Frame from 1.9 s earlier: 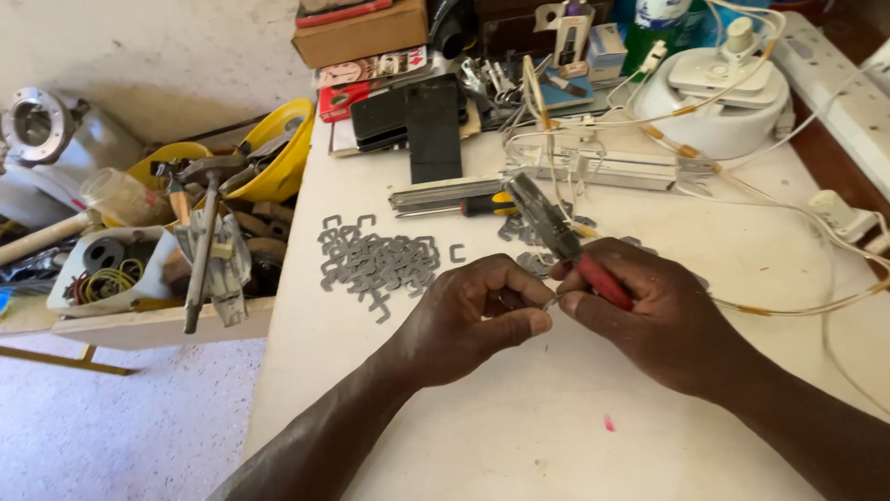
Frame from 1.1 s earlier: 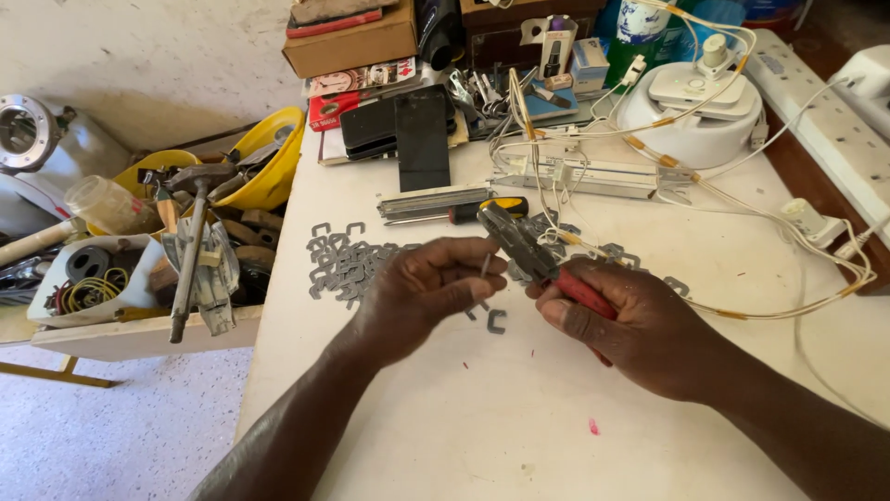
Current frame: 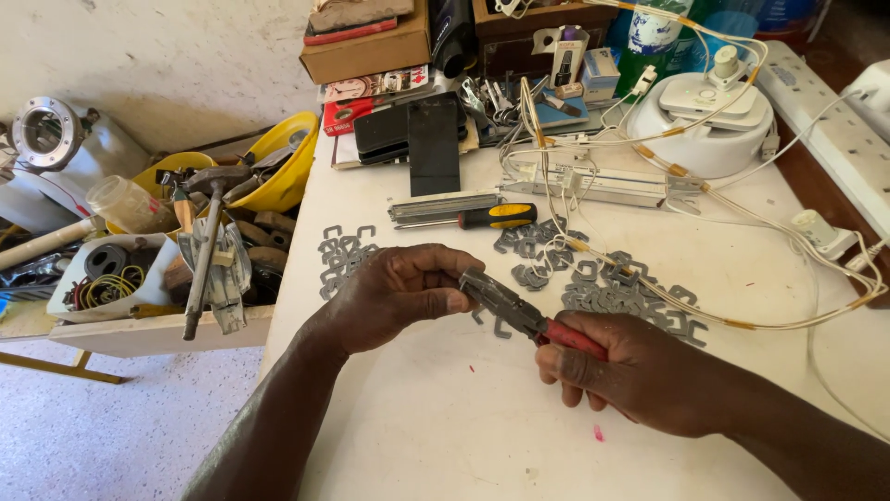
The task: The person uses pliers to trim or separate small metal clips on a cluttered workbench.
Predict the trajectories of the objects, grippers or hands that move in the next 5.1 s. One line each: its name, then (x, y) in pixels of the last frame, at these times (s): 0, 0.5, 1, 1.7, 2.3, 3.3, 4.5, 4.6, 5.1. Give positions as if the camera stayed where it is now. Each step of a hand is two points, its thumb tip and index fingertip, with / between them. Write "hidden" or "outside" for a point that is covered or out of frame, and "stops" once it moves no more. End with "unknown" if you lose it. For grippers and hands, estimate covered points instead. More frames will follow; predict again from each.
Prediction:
red-handled pliers: (544, 328) (540, 332) (544, 330) (539, 327) (552, 316) (555, 320) (563, 295) (564, 294) (570, 281)
small grey metal clip: (463, 281) (459, 276) (461, 275) (461, 270) (457, 268) (455, 256) hidden hidden hidden
left hand: (461, 303)/(481, 274) (455, 299)/(473, 264) (456, 299)/(473, 262) (465, 295)/(479, 259) (455, 296)/(465, 259) (449, 267)/(449, 250) (401, 247)/(414, 240) (436, 265)/(449, 258) (476, 307)/(472, 291)
right hand: (541, 357)/(550, 378) (526, 355)/(563, 384) (530, 356)/(539, 379) (524, 354)/(550, 377) (546, 345)/(529, 344) (551, 351)/(562, 341) (561, 322)/(578, 320) (561, 320)/(578, 323) (565, 307)/(586, 316)

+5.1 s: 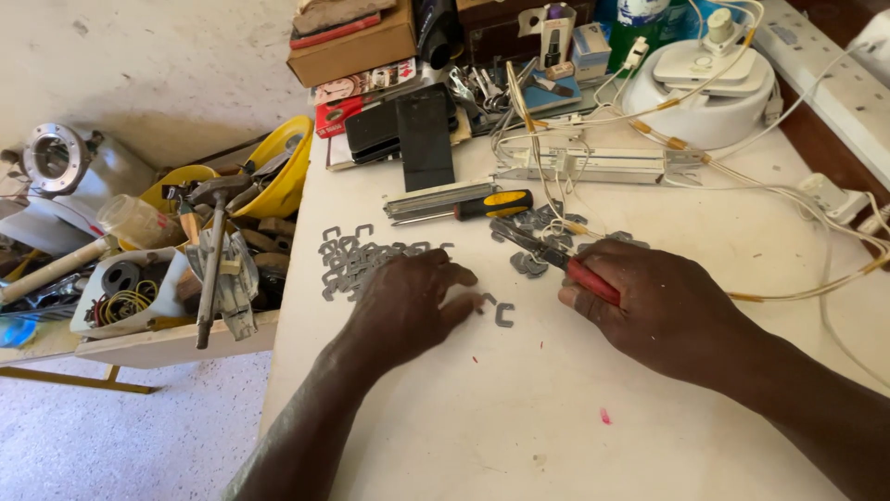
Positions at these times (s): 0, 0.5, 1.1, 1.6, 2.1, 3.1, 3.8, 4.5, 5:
red-handled pliers: (569, 264) (562, 269) (561, 276) (561, 276) (571, 260) (583, 238) (578, 243) (551, 310) (550, 315)
left hand: (477, 297)/(473, 281) (479, 297)/(479, 307) (469, 323)/(485, 307) (463, 312)/(466, 315) (436, 307)/(455, 284) (519, 283)/(511, 277) (532, 274)/(521, 280) (416, 257)/(408, 265) (361, 250)/(386, 254)
right hand: (565, 291)/(588, 298) (558, 296)/(597, 310) (557, 299)/(591, 311) (557, 302)/(589, 312) (562, 288)/(588, 297) (588, 262)/(582, 273) (584, 266)/(584, 280) (550, 334)/(568, 328) (559, 345)/(567, 333)

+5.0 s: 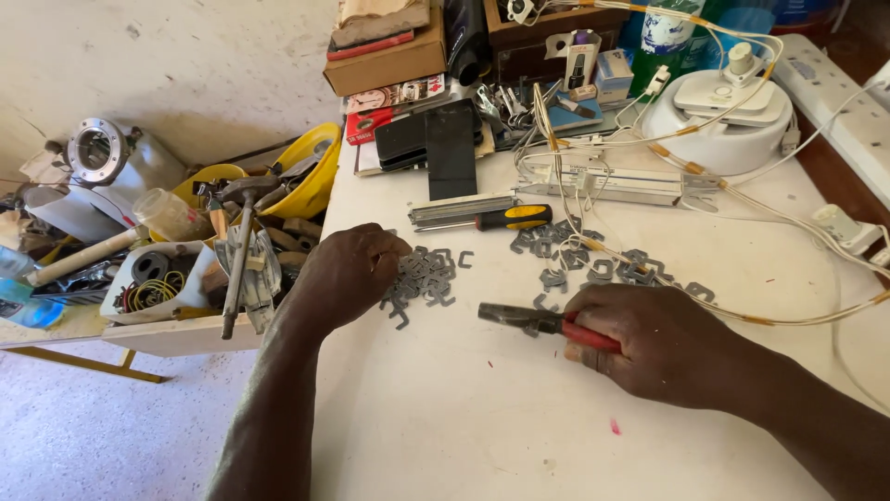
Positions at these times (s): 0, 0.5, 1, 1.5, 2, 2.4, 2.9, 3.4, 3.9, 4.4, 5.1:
red-handled pliers: (563, 324) (580, 284) (596, 257) (580, 279) (575, 293) (573, 296) (573, 303) (572, 307) (570, 311) (567, 310) (571, 334)
small grey metal clip: (531, 330) (531, 330) (531, 330) (508, 281) (489, 262) (491, 259) (488, 261) (488, 267) (494, 272) (486, 260) (475, 292)
left hand: (386, 253)/(408, 258) (398, 256)/(418, 256) (536, 339)/(530, 310) (506, 285)/(504, 279) (487, 271)/(501, 235) (494, 284)/(499, 247) (489, 283)/(501, 251) (483, 284)/(503, 256) (489, 289)/(505, 264) (487, 281)/(508, 248) (476, 310)/(487, 288)
right hand: (571, 353)/(578, 343) (576, 310)/(588, 301) (600, 279)/(598, 291) (580, 301)/(595, 314) (590, 312)/(594, 325) (583, 317)/(594, 338) (566, 328)/(573, 332) (566, 333)/(569, 335) (561, 336)/(576, 343) (560, 336)/(565, 348) (567, 363)/(580, 377)

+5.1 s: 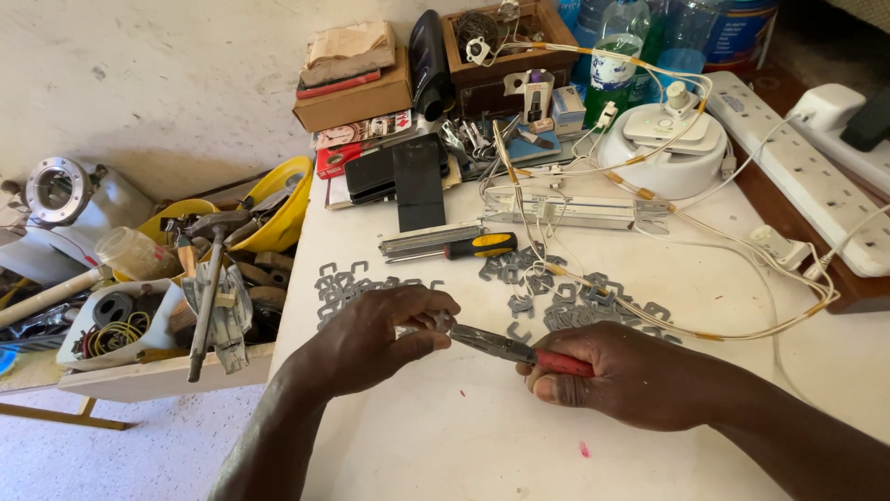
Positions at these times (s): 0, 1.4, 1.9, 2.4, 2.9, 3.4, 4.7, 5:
small grey metal clip: (441, 321) (443, 310) (453, 297) (454, 297) (453, 297) (427, 274) (380, 276) hidden
left hand: (444, 339)/(454, 316) (450, 331)/(464, 300) (455, 314)/(470, 292) (457, 316)/(474, 286) (460, 324)/(475, 284) (428, 279)/(441, 261) (391, 287)/(389, 267) (365, 280)/(376, 268)
right hand: (532, 387)/(547, 400) (522, 380)/(540, 369) (518, 370)/(504, 375) (522, 374)/(519, 395) (518, 370)/(504, 373) (535, 379)/(575, 387) stops

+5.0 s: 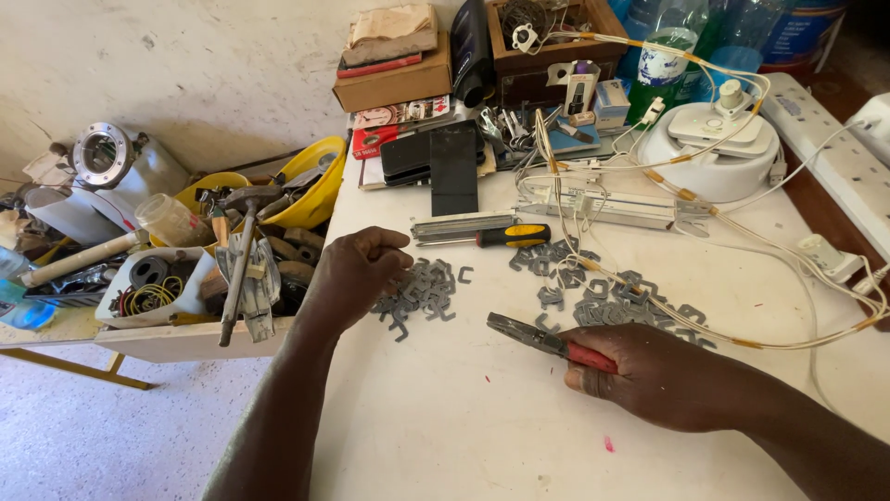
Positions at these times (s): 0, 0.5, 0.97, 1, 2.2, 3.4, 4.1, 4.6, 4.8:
red-handled pliers: (567, 349) (566, 349) (567, 388) (566, 389) (566, 397) (560, 380) stops
left hand: (398, 260)/(409, 249) (390, 252)/(398, 245) (476, 286)/(492, 269) (475, 284)/(491, 264) (534, 326)/(522, 331) (504, 310)/(513, 314) (400, 264)/(407, 260) (438, 310)/(445, 313) (428, 311)/(437, 311)
right hand: (561, 373)/(597, 383) (563, 375)/(593, 384) (578, 423)/(553, 387) (580, 424)/(553, 389) (581, 437)/(557, 392) (568, 423)/(546, 362) (576, 409)/(550, 367) stops

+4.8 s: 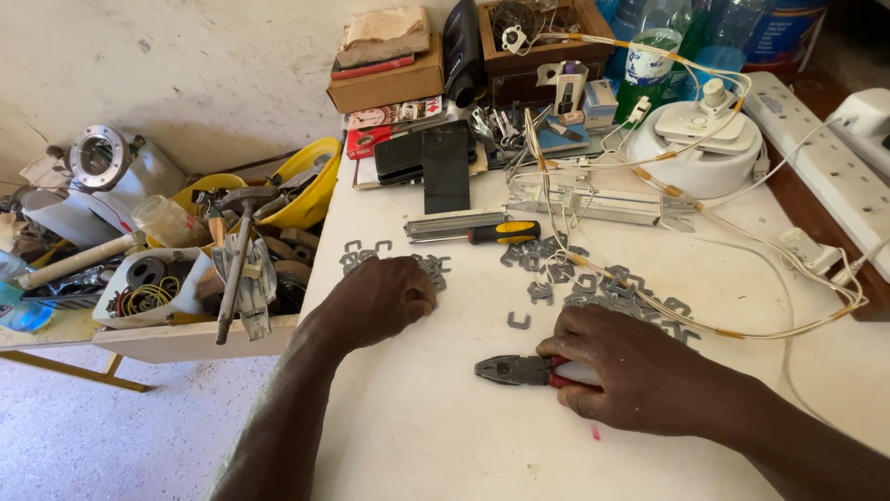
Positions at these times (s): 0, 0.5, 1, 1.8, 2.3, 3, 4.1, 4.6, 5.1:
small grey metal clip: (519, 321) (519, 321) (519, 321) (519, 321) (519, 321) (532, 328) (534, 302) stops
left hand: (420, 307)/(428, 307) (490, 311)/(505, 304) (516, 343)/(517, 338) (526, 303)/(525, 293) (521, 310)/(522, 307) (535, 347)/(532, 341) (539, 318)/(537, 310) (532, 316)/(532, 315) (530, 309)/(530, 318)
right hand: (562, 401)/(541, 364) (592, 297)/(580, 302) (602, 292)/(598, 282) (585, 284)/(568, 288) (571, 284)/(559, 283) (581, 318)/(571, 299) (562, 303)/(549, 296) (561, 316)/(546, 305) (563, 314)/(550, 312)

